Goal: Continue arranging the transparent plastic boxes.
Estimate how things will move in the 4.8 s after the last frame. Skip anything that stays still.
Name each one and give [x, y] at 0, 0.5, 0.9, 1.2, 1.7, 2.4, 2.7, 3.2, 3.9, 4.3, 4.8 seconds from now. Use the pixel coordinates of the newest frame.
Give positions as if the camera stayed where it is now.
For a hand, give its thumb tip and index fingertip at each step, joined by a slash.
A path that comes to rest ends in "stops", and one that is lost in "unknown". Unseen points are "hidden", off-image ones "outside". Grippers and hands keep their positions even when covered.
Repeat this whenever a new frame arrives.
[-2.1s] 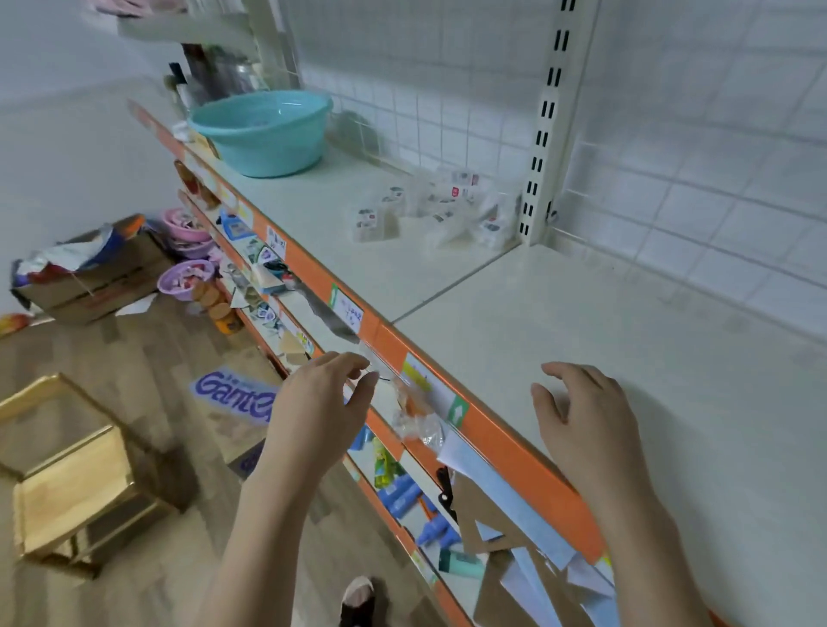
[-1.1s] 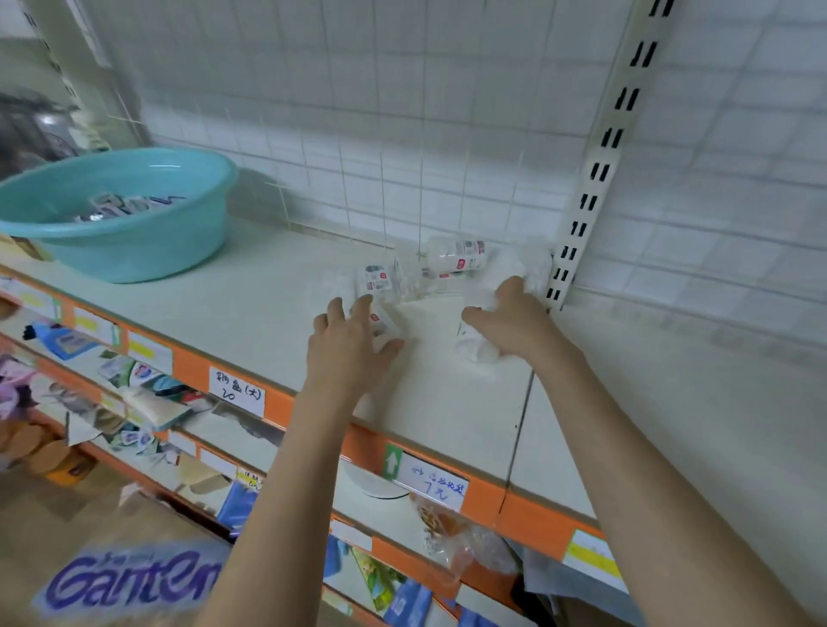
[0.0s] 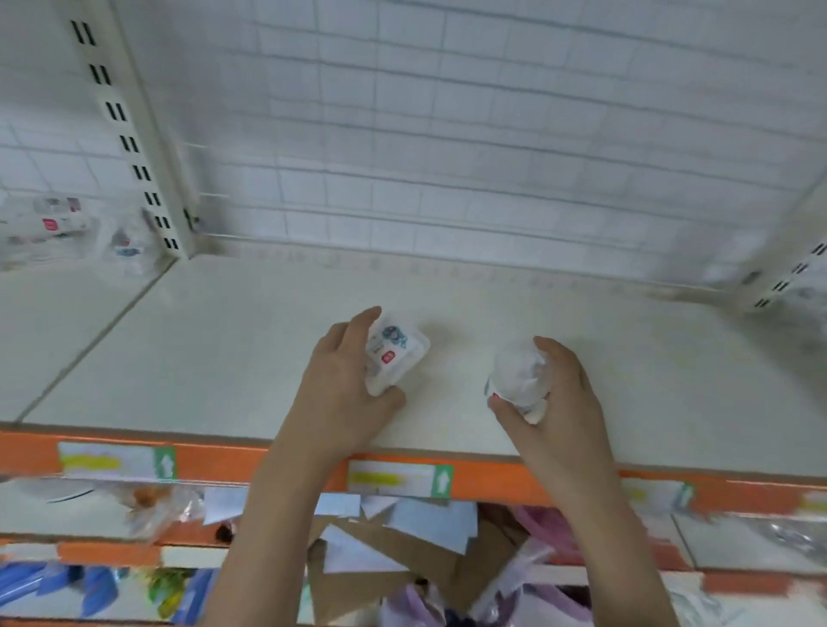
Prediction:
transparent plastic box with label: [393, 349] [491, 357] [624, 353] [810, 393] outside outside outside stops
round plastic-wrapped tub: [519, 379] [623, 382] [795, 383] outside outside outside outside outside outside outside outside
left hand: [400, 391]/[383, 305] [496, 384]/[497, 321] [601, 380]/[630, 323] [811, 416]/[816, 372] outside outside outside outside outside outside outside
right hand: [492, 399]/[527, 338] [601, 399]/[632, 340] [763, 400]/[807, 341] outside outside outside outside outside outside outside outside

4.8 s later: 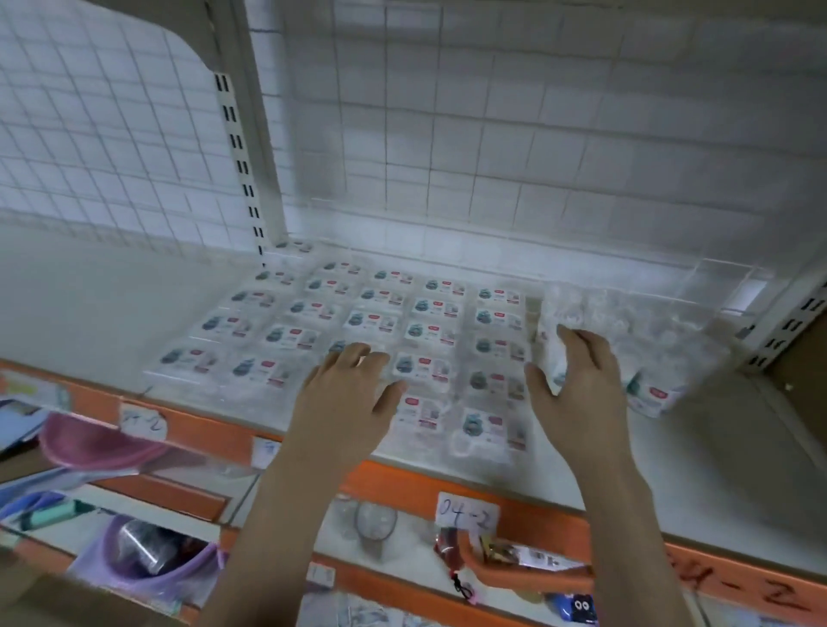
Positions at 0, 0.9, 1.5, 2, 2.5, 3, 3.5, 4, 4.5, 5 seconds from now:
left hand: [401, 374]/[389, 347] outside outside outside outside outside outside outside outside outside
right hand: [533, 369]/[560, 329] outside outside outside outside outside outside outside outside outside

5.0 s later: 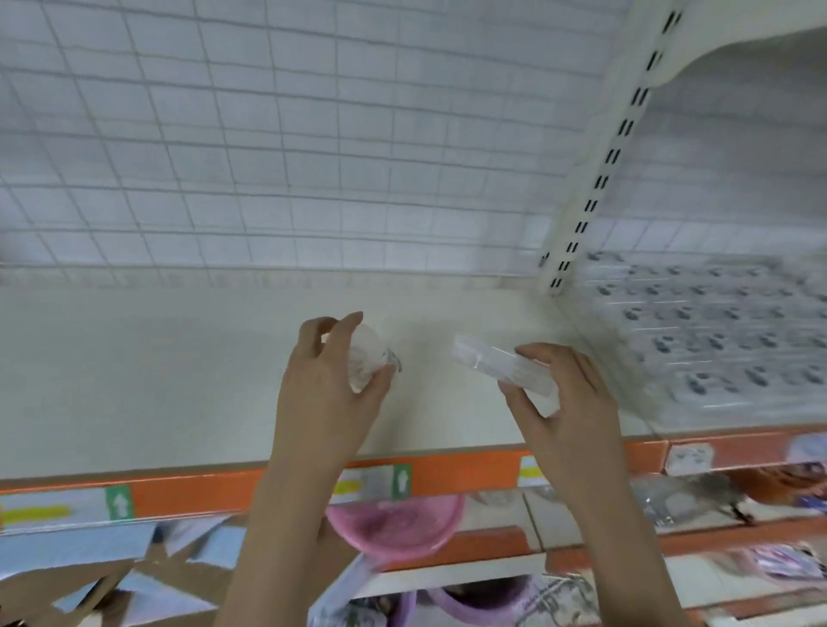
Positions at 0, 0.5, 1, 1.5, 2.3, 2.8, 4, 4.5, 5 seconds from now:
transparent plastic box with label: [504, 366] [738, 368] [673, 274] [663, 268] [650, 259] stops
round plastic-wrapped tub: [368, 358] [585, 361] [606, 297] [650, 277] [684, 309] [773, 295] outside outside hidden
left hand: [394, 365]/[363, 313] [646, 377]/[621, 327] [665, 302]/[646, 258] [715, 276]/[699, 235] [752, 308]/[737, 274] outside outside outside outside/[822, 454]
right hand: [507, 378]/[517, 353] [740, 385]/[749, 360] [696, 280]/[685, 261] [678, 280]/[659, 259] [667, 269]/[652, 263] outside/[823, 225] outside outside outside

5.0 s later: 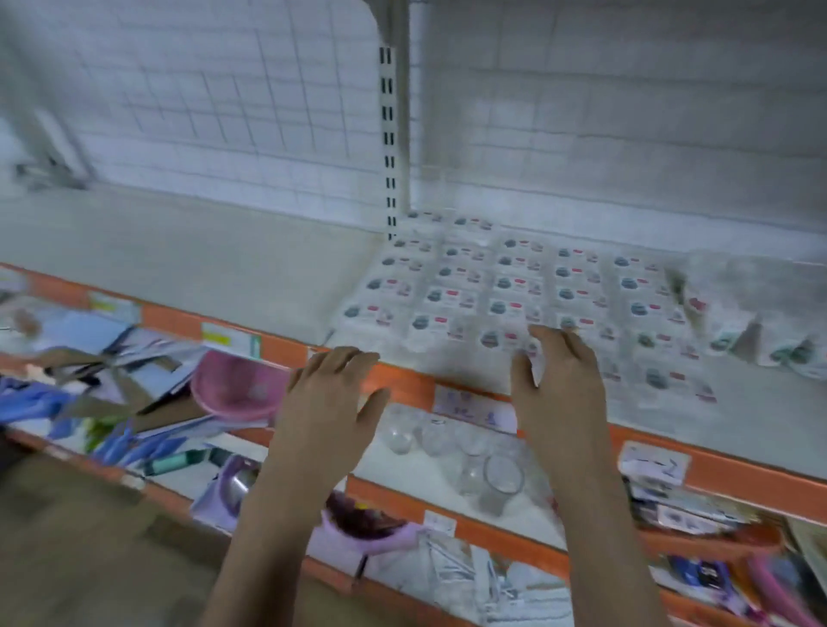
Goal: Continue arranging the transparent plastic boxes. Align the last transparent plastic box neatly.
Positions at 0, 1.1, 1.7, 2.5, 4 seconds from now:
left hand: [384, 396]/[372, 374] outside outside outside outside
right hand: [521, 351]/[529, 322] outside outside outside outside

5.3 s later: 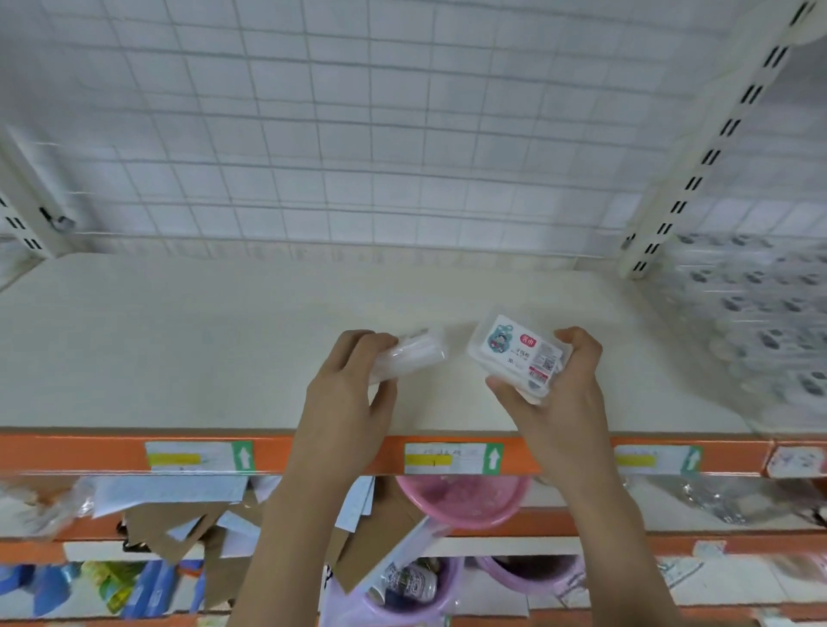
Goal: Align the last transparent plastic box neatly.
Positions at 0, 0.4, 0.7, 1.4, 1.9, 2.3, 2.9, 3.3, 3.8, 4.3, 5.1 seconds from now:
transparent plastic box with label: [408, 354] [519, 330] [701, 332] [760, 276] [744, 267] [731, 265] [747, 266] stops
transparent plastic box with label: [519, 353] [652, 329] outside outside [819, 268] [787, 273] [806, 268] stops
left hand: [383, 378]/[392, 343] [496, 350]/[502, 321] [680, 355]/[685, 321] [734, 283]/[747, 253] [740, 274]/[738, 253] [726, 274]/[718, 256] [751, 280]/[736, 238] [506, 409]/[490, 391] [50, 538]/[44, 520] outside outside
right hand: [491, 381]/[546, 333] [630, 343]/[628, 335] [820, 350]/outside outside outside [791, 304]/[780, 287] [804, 277]/[782, 255] [601, 357]/[591, 319] [221, 435]/[222, 392] outside outside

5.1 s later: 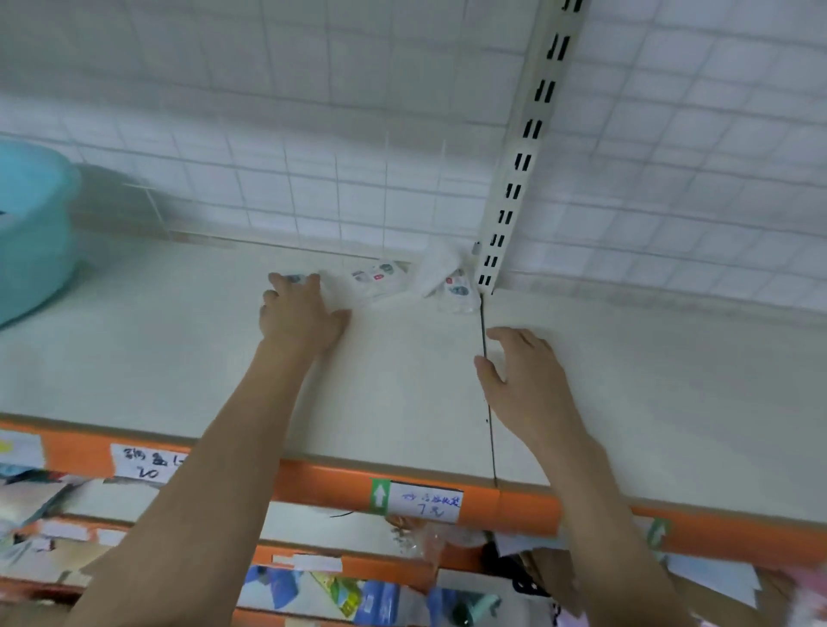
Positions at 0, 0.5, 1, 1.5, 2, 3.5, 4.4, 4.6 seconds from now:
transparent plastic box with label: [300, 286] [320, 303] [544, 332] outside outside outside outside outside
transparent plastic box with label: [434, 269] [428, 274] [664, 328] outside outside outside outside outside
left hand: [345, 308]/[310, 276] [340, 320]/[309, 290] [561, 360]/[535, 298] outside outside outside outside outside
right hand: [482, 350]/[488, 322] [426, 261]/[430, 240] [663, 339]/[677, 278] outside outside outside outside outside

